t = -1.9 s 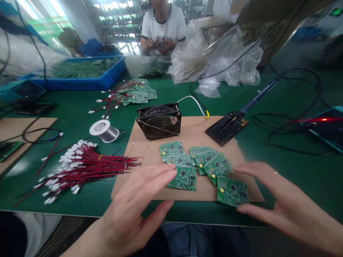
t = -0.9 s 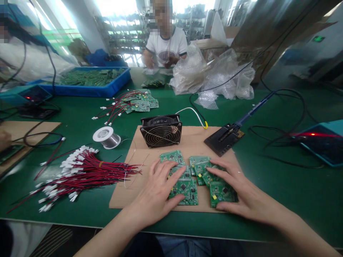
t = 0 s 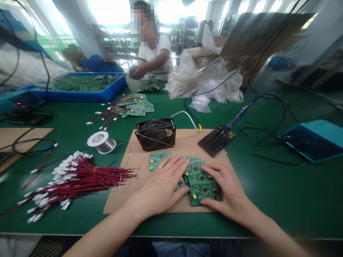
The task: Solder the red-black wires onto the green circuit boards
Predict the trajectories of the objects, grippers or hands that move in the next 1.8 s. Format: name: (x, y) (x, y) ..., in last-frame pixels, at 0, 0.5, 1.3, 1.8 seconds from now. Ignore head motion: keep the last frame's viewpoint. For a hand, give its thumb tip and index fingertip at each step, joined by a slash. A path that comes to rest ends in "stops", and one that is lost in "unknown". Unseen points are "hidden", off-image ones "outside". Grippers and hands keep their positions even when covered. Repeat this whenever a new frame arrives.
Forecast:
green circuit board: (181, 184) (182, 189) (172, 191) (180, 195)
green circuit board: (195, 170) (200, 174) (194, 176) (197, 174)
green circuit board: (200, 180) (205, 187) (197, 196) (197, 195)
green circuit board: (204, 193) (214, 196) (210, 196) (214, 199)
left hand: (187, 187)/(189, 162) (188, 191)/(196, 166) (180, 163)/(186, 155) (189, 179)/(193, 167)
right hand: (203, 196)/(202, 169) (212, 194)/(208, 180) (201, 198)/(196, 170) (205, 211)/(202, 181)

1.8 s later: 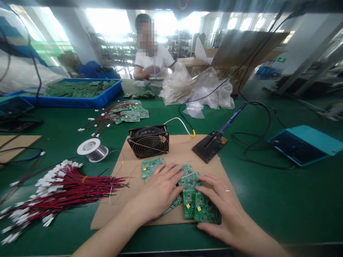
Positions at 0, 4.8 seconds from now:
green circuit board: (152, 168) (158, 172)
green circuit board: (173, 204) (167, 209)
green circuit board: (190, 203) (198, 202)
green circuit board: (207, 207) (214, 177)
bundle of red-black wires: (70, 188) (100, 193)
left hand: (182, 186)/(186, 173) (102, 186)/(107, 183)

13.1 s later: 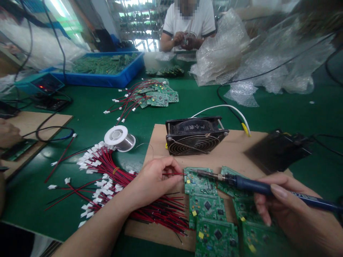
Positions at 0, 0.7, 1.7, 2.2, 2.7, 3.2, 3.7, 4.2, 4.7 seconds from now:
blue soldering iron: (269, 190) (264, 190) (263, 191) (267, 189) (279, 187) (285, 188) (303, 198) (293, 194) (312, 209)
red-black wire with white plug: (163, 174) (164, 173) (164, 173) (164, 173) (163, 173) (161, 178) (157, 185) stops
red-black wire with white plug: hidden hidden hidden hidden hidden hidden hidden (157, 196) (163, 202)
left hand: (181, 177)/(180, 176) (182, 172)/(179, 176) (182, 173)/(179, 177) (181, 173)/(179, 177) (181, 173)/(179, 176) (174, 172)/(173, 176) (178, 199)/(176, 200) (169, 183)/(169, 191) (175, 181)/(179, 185)
right hand: (265, 185)/(259, 187) (259, 183)/(252, 183) (255, 186)/(247, 185) (262, 186)/(254, 185) (280, 182)/(272, 181) (297, 187)/(287, 184) (311, 200)/(296, 191) (306, 198)/(292, 189) (312, 206)/(297, 200)

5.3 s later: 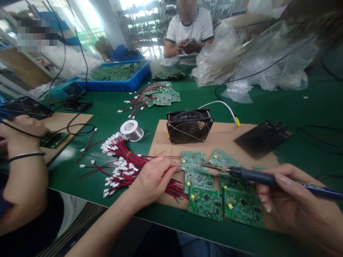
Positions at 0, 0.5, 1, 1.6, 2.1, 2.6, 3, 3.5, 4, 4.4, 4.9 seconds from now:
blue soldering iron: (269, 179) (261, 186) (253, 187) (251, 187) (250, 187) (255, 185) (257, 185) (256, 185) (253, 186) stops
left hand: (175, 167)/(179, 169) (180, 174)/(181, 177) (182, 174)/(180, 179) (182, 174)/(180, 179) (181, 174)/(180, 179) (181, 174)/(180, 178) (180, 171)/(181, 175) (184, 174)/(183, 180) stops
right hand: (269, 175)/(264, 175) (257, 180)/(254, 180) (249, 180)/(246, 181) (246, 181)/(243, 182) (245, 181)/(243, 181) (250, 181)/(247, 180) (254, 180)/(249, 178) (252, 183)/(247, 180) (249, 179)/(245, 181) stops

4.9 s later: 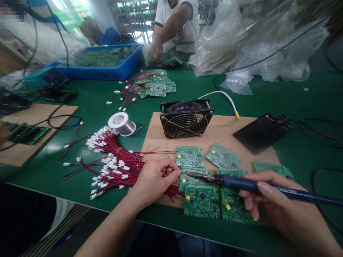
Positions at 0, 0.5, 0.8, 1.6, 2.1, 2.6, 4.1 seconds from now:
blue soldering iron: (255, 186) (255, 186) (255, 186) (260, 182) (271, 185) (264, 183) (261, 181)
left hand: (179, 170)/(177, 175) (179, 169)/(176, 174) (179, 169)/(176, 174) (178, 168)/(177, 173) (153, 167)/(157, 166) (136, 184)/(142, 181) (111, 164)/(116, 165)
right hand: (251, 181)/(245, 180) (249, 180)/(244, 179) (248, 180)/(243, 180) (258, 180)/(252, 176) (276, 180)/(267, 176) (276, 184)/(265, 176) (272, 182)/(263, 174)

